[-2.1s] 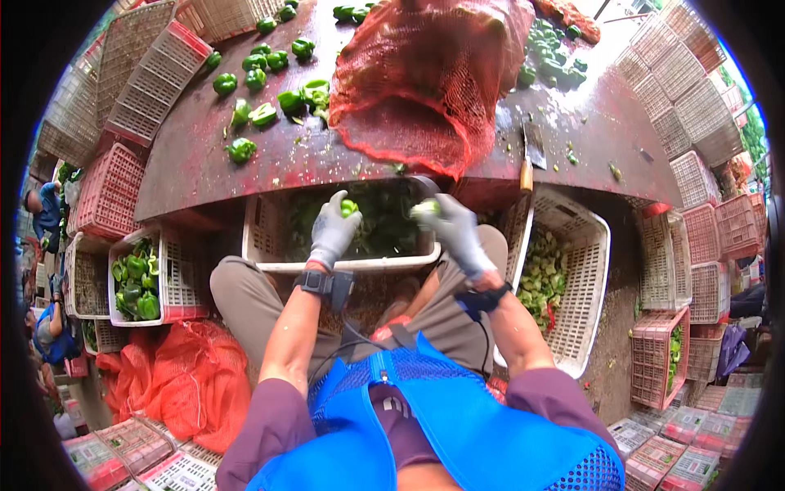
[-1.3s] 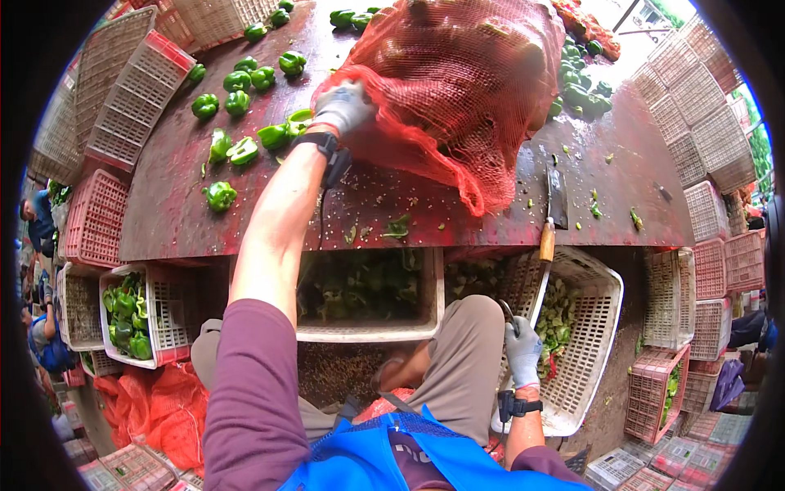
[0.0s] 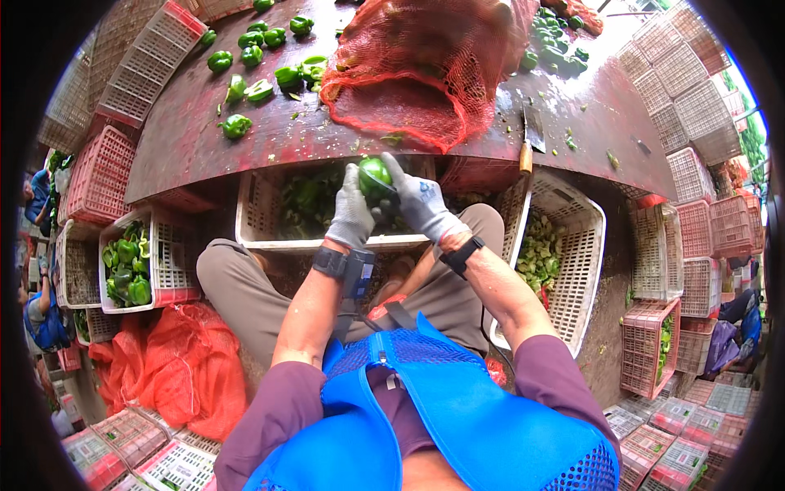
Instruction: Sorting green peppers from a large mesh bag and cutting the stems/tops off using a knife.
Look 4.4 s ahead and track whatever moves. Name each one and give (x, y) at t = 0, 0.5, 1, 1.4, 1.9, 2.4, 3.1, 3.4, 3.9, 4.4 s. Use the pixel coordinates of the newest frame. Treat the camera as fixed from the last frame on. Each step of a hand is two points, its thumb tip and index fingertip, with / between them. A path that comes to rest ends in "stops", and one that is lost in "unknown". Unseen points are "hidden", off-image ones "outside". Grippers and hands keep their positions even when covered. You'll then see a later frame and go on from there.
curved knife: (383, 184) hidden hidden hidden (396, 174) (453, 202) (505, 231) (508, 231) (505, 233) (509, 237)
green pepper: (375, 177) (371, 183) (353, 193) (374, 207) (378, 212) (360, 190) hidden hidden hidden hidden
left hand: (348, 161)/(376, 170) (344, 172)/(366, 180) (337, 180)/(357, 180) (387, 226)/(366, 180) (384, 224)/(390, 191) (368, 199)/(360, 158) (369, 74)/(358, 63) (307, 92)/(301, 95) (382, 73)/(377, 55) (345, 96)/(345, 86)
right hand: (392, 197)/(387, 151) (380, 194)/(369, 171) (378, 190)/(381, 157) (379, 219)/(383, 201) (385, 202)/(376, 203) (506, 176)/(514, 170) (502, 243)/(504, 239) (504, 243)/(505, 239) (499, 246)/(500, 239) (503, 248)/(504, 246)

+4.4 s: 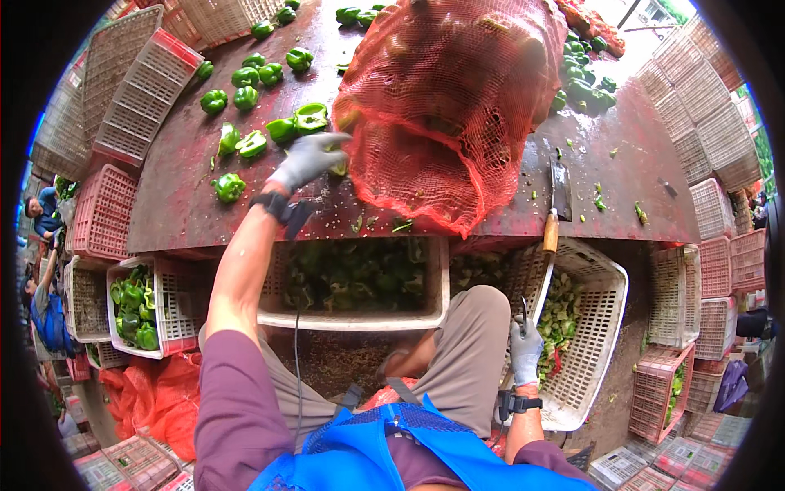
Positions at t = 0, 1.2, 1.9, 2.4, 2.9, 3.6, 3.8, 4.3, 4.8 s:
curved knife: (524, 311) (564, 283) (388, 283) (369, 274) (366, 279) (361, 285) (348, 275) (366, 246) (558, 260)
green pepper: hidden (354, 186) (371, 284) (353, 288) (351, 297) (355, 298) (355, 288) (364, 279) hidden
left hand: (344, 156)/(345, 140) (352, 175)/(358, 178) (346, 280)/(370, 262) (342, 292)/(355, 264) (346, 309)/(355, 266) (355, 298)/(360, 249) (364, 294)/(358, 254) (368, 273)/(362, 268) (330, 178)/(321, 158)
right hand: (517, 323)/(518, 319) (541, 299)/(540, 290) (395, 289)/(395, 239) (372, 277)/(367, 236) (357, 299)/(345, 272) (371, 305)/(353, 276) (371, 295)/(361, 275) (374, 262)/(378, 254) (554, 275)/(566, 263)

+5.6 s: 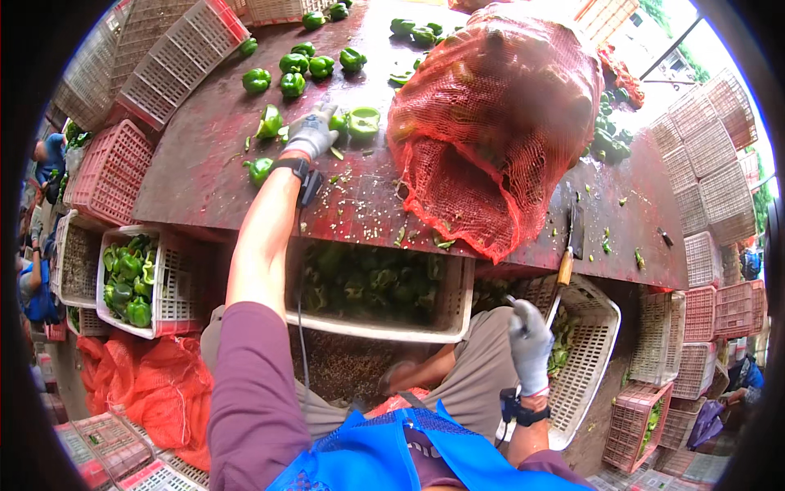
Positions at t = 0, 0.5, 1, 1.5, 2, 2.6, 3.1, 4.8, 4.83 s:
curved knife: (512, 302) (449, 247) (440, 231) (407, 261) (372, 278) (391, 276) (614, 282) (386, 257) (387, 257)
split green pepper: (367, 178) (355, 181) (409, 264) (409, 308) (390, 334) (378, 363) hidden hidden hidden
green pepper: (260, 171) (260, 171) (260, 171) (260, 171) (260, 171) (260, 171) (260, 171) (369, 291) (371, 291)
left hand: (334, 131)/(332, 109) (342, 190)/(346, 184) (397, 260)/(382, 220) (385, 257)/(403, 257) (379, 285)/(388, 282) (387, 321)/(392, 313) (350, 255)/(332, 233) (372, 298)/(392, 268) (378, 296)/(394, 270)
right hand: (518, 317)/(520, 301) (439, 264)/(437, 247) (413, 246)/(407, 236) (410, 287)/(413, 258) (388, 298)/(394, 288) (388, 307)/(397, 295) (604, 307)/(614, 296) (387, 282)/(390, 255) (389, 280)/(392, 254)

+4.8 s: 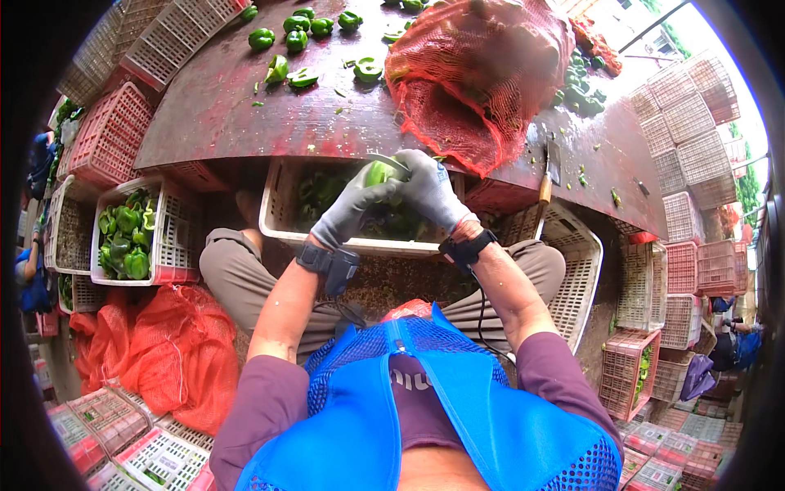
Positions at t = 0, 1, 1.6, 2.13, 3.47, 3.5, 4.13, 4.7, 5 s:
curved knife: (391, 161) (444, 164) (589, 217) (455, 146) (455, 168) (473, 167) (546, 191) (422, 171) (420, 157)
green pepper: (381, 178) (395, 188) hidden hidden hidden hidden hidden hidden hidden
green pepper half: (368, 71) (368, 71) (370, 70) (371, 96) (369, 201) (368, 198) hidden hidden hidden
green pepper half: (303, 79) (303, 79) (303, 79) (303, 79) (303, 79) (303, 79) (324, 90) hidden hidden
green pepper half: (277, 70) (277, 70) (277, 70) (277, 70) (277, 70) (277, 70) (277, 70) (269, 75) (339, 98)
left hand: (387, 183)/(398, 168) (389, 198)/(404, 182) (378, 81)/(364, 72) (366, 97)/(365, 92) (360, 195)/(358, 181) (361, 189)/(357, 172) (307, 98)/(310, 94) (275, 89)/(269, 78) (321, 111)/(330, 104)
right hand: (393, 181)/(395, 160) (421, 174)/(415, 172) (585, 230)/(591, 228) (452, 158)/(453, 139) (445, 188)/(443, 165) (468, 187)/(467, 163) (547, 202)/(550, 192) (430, 173)/(427, 157) (420, 165)/(417, 151)

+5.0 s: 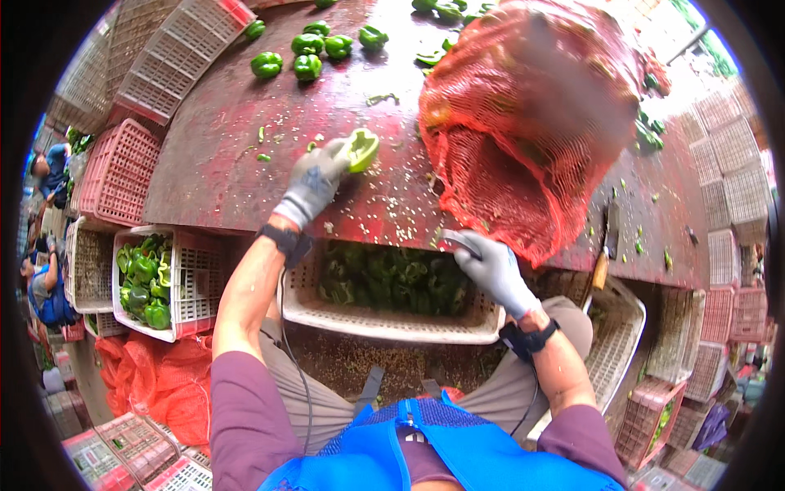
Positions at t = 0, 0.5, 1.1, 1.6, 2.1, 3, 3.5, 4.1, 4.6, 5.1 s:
curved knife: (460, 241) (470, 210) (460, 228) (452, 243) (480, 252) (529, 217) (622, 316) (602, 237) (568, 160) (518, 168)
large red mesh bag: (530, 128) (530, 128) (530, 128) (530, 128) (530, 128) (530, 128) (530, 128) (530, 128) (543, 101) (532, 97)
green pepper half: (359, 150) (441, 245) (446, 263) (448, 291) (444, 311) hidden hidden hidden hidden hidden
left hand: (338, 167)/(348, 158) (427, 264)/(421, 202) (457, 277)/(445, 238) (454, 280)/(459, 265) (449, 305)/(460, 285) (136, 261)/(157, 245) (302, 185)/(306, 175) (493, 196)/(491, 175) (395, 143)/(398, 127) (470, 111)/(474, 119)
right hand: (460, 252)/(456, 230) (452, 239)/(445, 232) (452, 274)/(455, 242) (450, 275)/(453, 266) (462, 285)/(445, 289) (513, 242)/(505, 237) (620, 332)/(627, 327) (547, 223)/(577, 194) (578, 172)/(581, 165) (529, 175)/(547, 152)

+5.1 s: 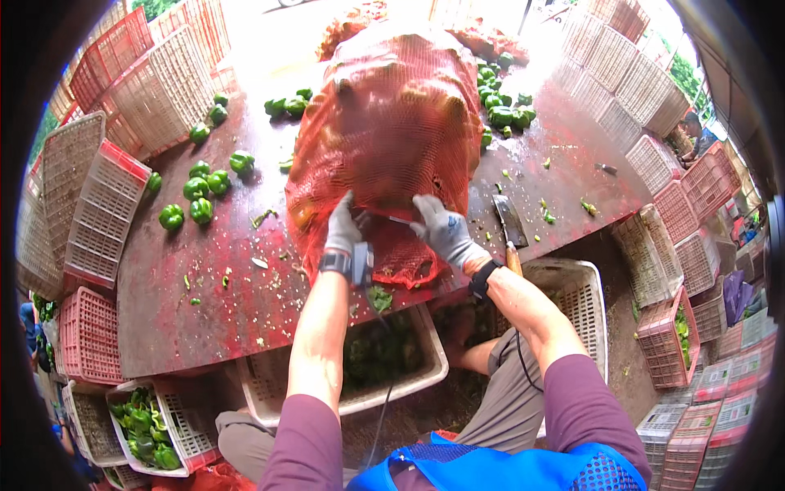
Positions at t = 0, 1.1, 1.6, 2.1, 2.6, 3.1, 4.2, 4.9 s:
curved knife: (400, 221) (522, 25) (531, 96) (478, 153) (464, 217) (443, 295) hidden (355, 398)
large red mesh bag: (386, 153) (399, 128) (413, 158) (387, 186) (387, 193) stops
green pepper: hidden hidden (424, 228) (424, 228) (435, 277) (403, 298) (375, 379) (370, 406)
left hand: (347, 191)/(356, 194) (414, 161)/(414, 149) (387, 163)/(389, 148) (368, 225)/(355, 199) (435, 273)/(423, 254) (369, 264)/(395, 269) (337, 348)/(358, 344) (332, 355)/(350, 356)
right hand: (413, 222)/(417, 194) (481, 60)/(472, 64) (500, 109)/(491, 120) (476, 173)/(478, 166) (538, 235)/(534, 239) (456, 318)/(462, 286) (392, 361)/(387, 344) (382, 390)/(367, 374)

